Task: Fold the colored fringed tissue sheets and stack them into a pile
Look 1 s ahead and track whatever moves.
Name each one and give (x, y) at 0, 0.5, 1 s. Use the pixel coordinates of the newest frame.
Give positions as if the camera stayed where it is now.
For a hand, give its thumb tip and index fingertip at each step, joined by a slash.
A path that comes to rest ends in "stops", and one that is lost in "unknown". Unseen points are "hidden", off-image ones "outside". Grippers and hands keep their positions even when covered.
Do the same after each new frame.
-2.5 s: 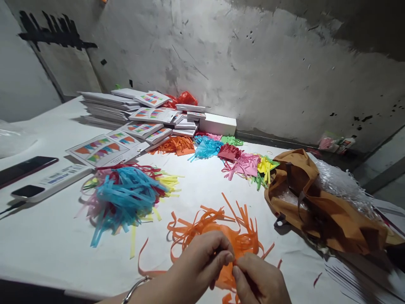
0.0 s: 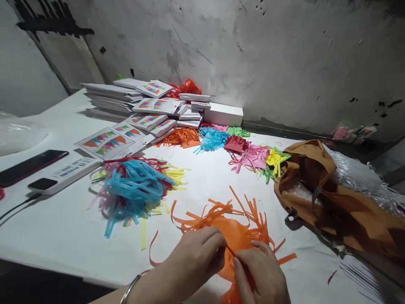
orange fringed tissue sheet: (228, 236) (201, 193) (151, 164)
stack of orange fringed tissue sheets: (233, 247) (231, 241) (229, 238)
left hand: (216, 246)/(222, 257) (155, 170)/(160, 170) unknown

